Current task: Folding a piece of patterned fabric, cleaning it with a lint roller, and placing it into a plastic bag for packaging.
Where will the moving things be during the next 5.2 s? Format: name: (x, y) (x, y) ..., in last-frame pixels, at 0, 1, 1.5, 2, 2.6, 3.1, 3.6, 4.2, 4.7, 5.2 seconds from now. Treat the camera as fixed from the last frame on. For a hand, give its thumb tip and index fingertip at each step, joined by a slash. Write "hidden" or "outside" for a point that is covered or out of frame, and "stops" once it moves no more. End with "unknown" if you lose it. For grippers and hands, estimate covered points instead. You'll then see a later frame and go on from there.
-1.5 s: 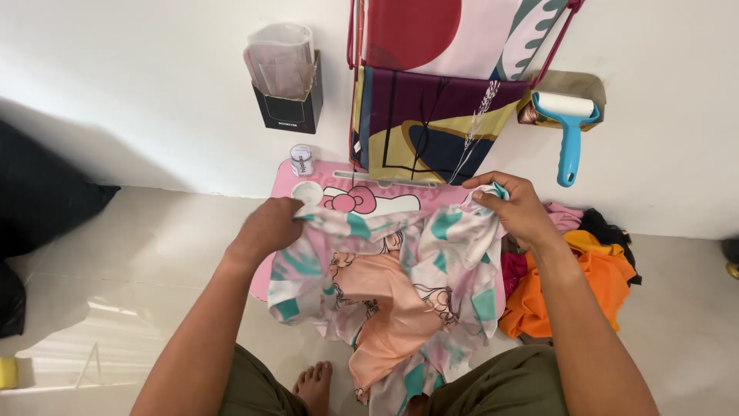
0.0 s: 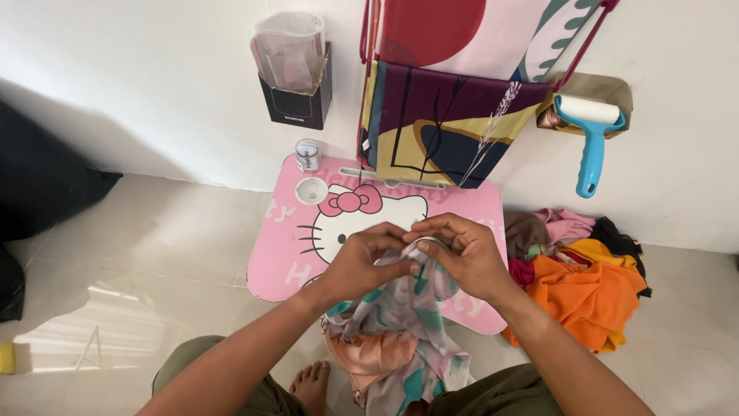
teal, pink and peach patterned fabric: (398, 329) (399, 327) (401, 334) (432, 285) (384, 324) (385, 319) (386, 317) (344, 272) (375, 307) (343, 269)
left hand: (415, 270)/(414, 254) (390, 261)/(371, 277) (402, 264)/(398, 256) (287, 246)/(292, 241) (407, 264)/(411, 237) (398, 236)/(394, 228) (402, 242)/(396, 230) (179, 141)/(171, 143) (388, 256)/(394, 251) (263, 177)/(260, 165)
right hand: (420, 246)/(413, 225) (425, 250)/(424, 243) (412, 259)/(414, 252) (587, 187)/(601, 191) (407, 252)/(411, 249) (396, 255)/(412, 237) (390, 276)/(400, 265) (425, 303)/(434, 296) (411, 297)/(415, 290) (448, 287)/(457, 279)

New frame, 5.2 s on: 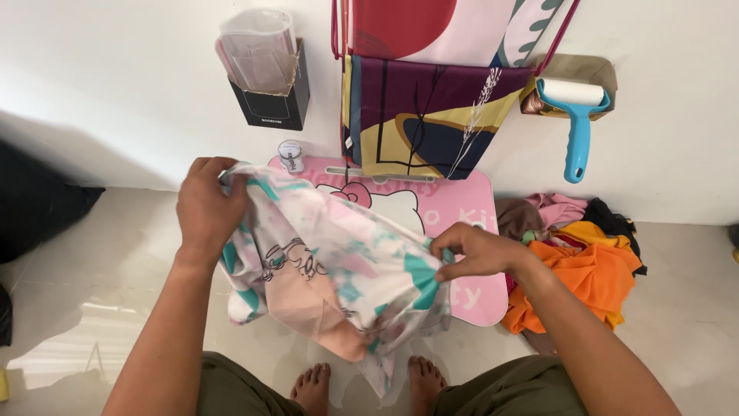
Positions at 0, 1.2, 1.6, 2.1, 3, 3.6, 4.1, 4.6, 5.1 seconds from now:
teal, pink and peach patterned fabric: (329, 268) (359, 269) (367, 300) (362, 299) (371, 297) (364, 301) (367, 302) (362, 286) (368, 301)
left hand: (240, 181)/(236, 169) (284, 196)/(276, 179) (414, 305)/(419, 249) (376, 270)/(374, 254) (386, 264)/(376, 256) (387, 261)/(378, 253) (387, 256)/(385, 256) (358, 229)/(361, 211) (392, 257)/(392, 229)
right hand: (436, 277)/(444, 269) (444, 271)/(454, 267) (422, 292)/(428, 288) (419, 271)/(430, 266) (416, 246)/(416, 237) (396, 260)/(401, 251) (400, 264)/(407, 254) (409, 256)/(410, 249) (409, 246)/(409, 240)

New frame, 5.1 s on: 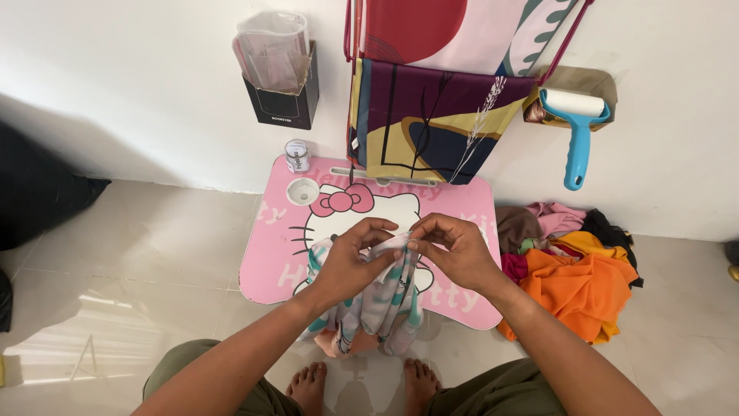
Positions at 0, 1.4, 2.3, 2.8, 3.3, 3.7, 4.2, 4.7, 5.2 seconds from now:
teal, pink and peach patterned fabric: (372, 298) (367, 280) (371, 300) (371, 302) (372, 301) (375, 300) (380, 301) stops
left hand: (397, 257)/(398, 229) (337, 218)/(334, 216) (387, 252)/(389, 225) (380, 254)/(379, 250) (383, 257)/(381, 249) (387, 250)/(378, 245) (394, 252)/(383, 251) (397, 258)/(389, 256) (388, 260)/(399, 246)
right hand: (413, 247)/(414, 241) (451, 204)/(454, 191) (391, 255)/(389, 245) (395, 252)/(394, 249) (394, 254)/(394, 251) (401, 248)/(402, 225) (399, 243)/(403, 226) (393, 252)/(392, 244) (398, 248)/(397, 236)

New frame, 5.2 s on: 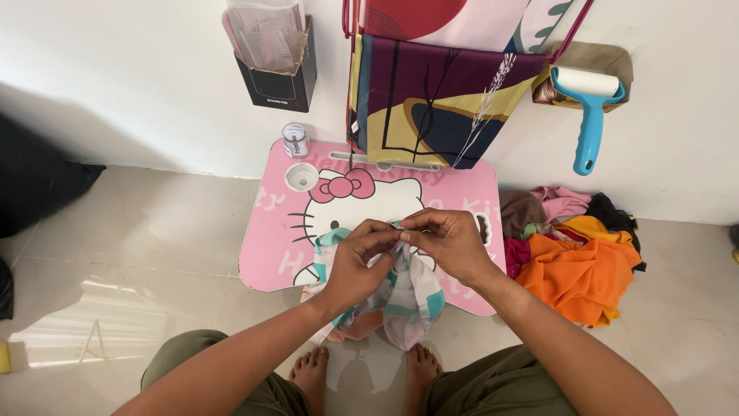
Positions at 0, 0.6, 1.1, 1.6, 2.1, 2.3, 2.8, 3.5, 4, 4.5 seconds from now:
teal, pink and peach patterned fabric: (387, 292) (380, 295) (379, 295) (369, 302) (408, 270) (415, 263) (442, 247) (450, 243) (442, 239) (450, 244)
left hand: (393, 249)/(405, 234) (401, 245)/(397, 234) (398, 237)/(401, 244) (391, 253)/(394, 243) (332, 224)/(339, 213) (326, 225)/(332, 200) (365, 245)/(355, 239) (356, 248)/(354, 247) (354, 240)/(363, 253) (345, 249)/(341, 265)
right hand: (403, 237)/(403, 224) (404, 238)/(396, 237) (415, 236)/(408, 242) (414, 256)/(406, 263) (553, 212)/(562, 196) (543, 172)/(553, 159) (558, 137)/(567, 128) (571, 128)/(577, 118) (551, 132)/(559, 119) (595, 118)/(599, 110)

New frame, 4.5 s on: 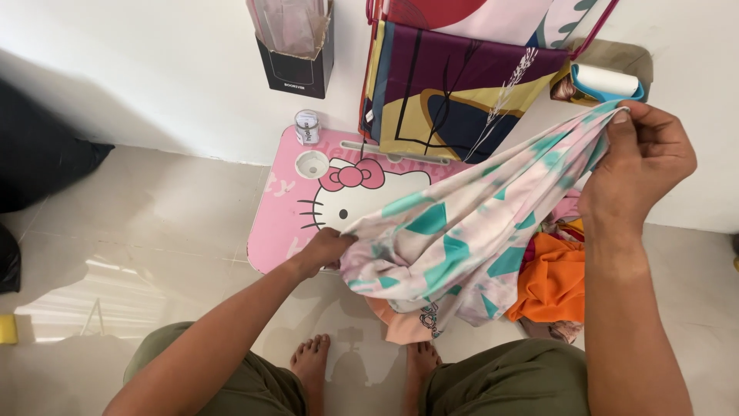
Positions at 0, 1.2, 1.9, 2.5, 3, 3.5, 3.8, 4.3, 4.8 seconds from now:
teal, pink and peach patterned fabric: (462, 237) (460, 241) (461, 242) (421, 225) (399, 228) (406, 233) (408, 237) (404, 231) (387, 229)
left hand: (353, 239)/(349, 255) (343, 248)/(350, 246) (354, 236)/(340, 257) (287, 177)/(289, 178) (240, 174)/(231, 185) (256, 199)/(258, 195) (261, 204)/(263, 206) (237, 181)/(238, 170) (214, 155)/(219, 148)
right hand: (620, 116)/(624, 108) (593, 125)/(599, 122) (590, 129)/(595, 124) (599, 137)/(604, 132) (575, 154)/(579, 143) (587, 152)/(594, 142) (587, 151)/(594, 143) (584, 149)/(589, 140) (562, 156)/(566, 147)

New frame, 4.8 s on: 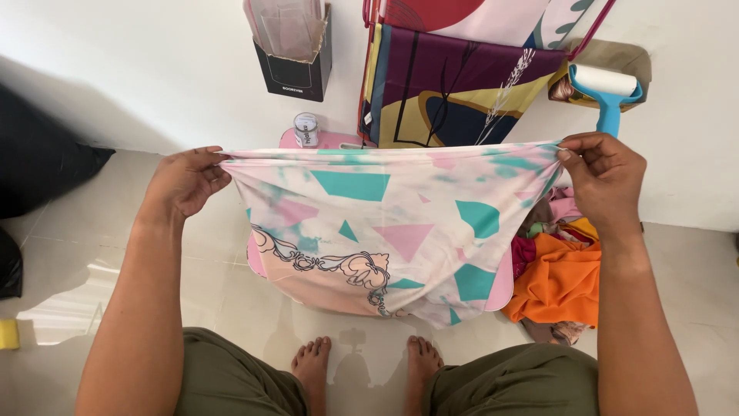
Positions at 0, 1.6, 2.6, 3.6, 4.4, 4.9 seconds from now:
teal, pink and peach patterned fabric: (387, 229) (395, 198) (381, 239) (391, 199) (381, 219) (378, 223)
left hand: (214, 157)/(219, 150) (210, 266)/(211, 242) (127, 71)/(145, 49) (223, 99)/(231, 87) (250, 218)/(256, 213) (283, 261)/(289, 244)
right hand: (561, 155)/(565, 146) (446, 307)/(444, 303) (670, 141)/(671, 122) (579, 141)/(589, 127) (509, 212)/(502, 205) (487, 243)/(482, 237)

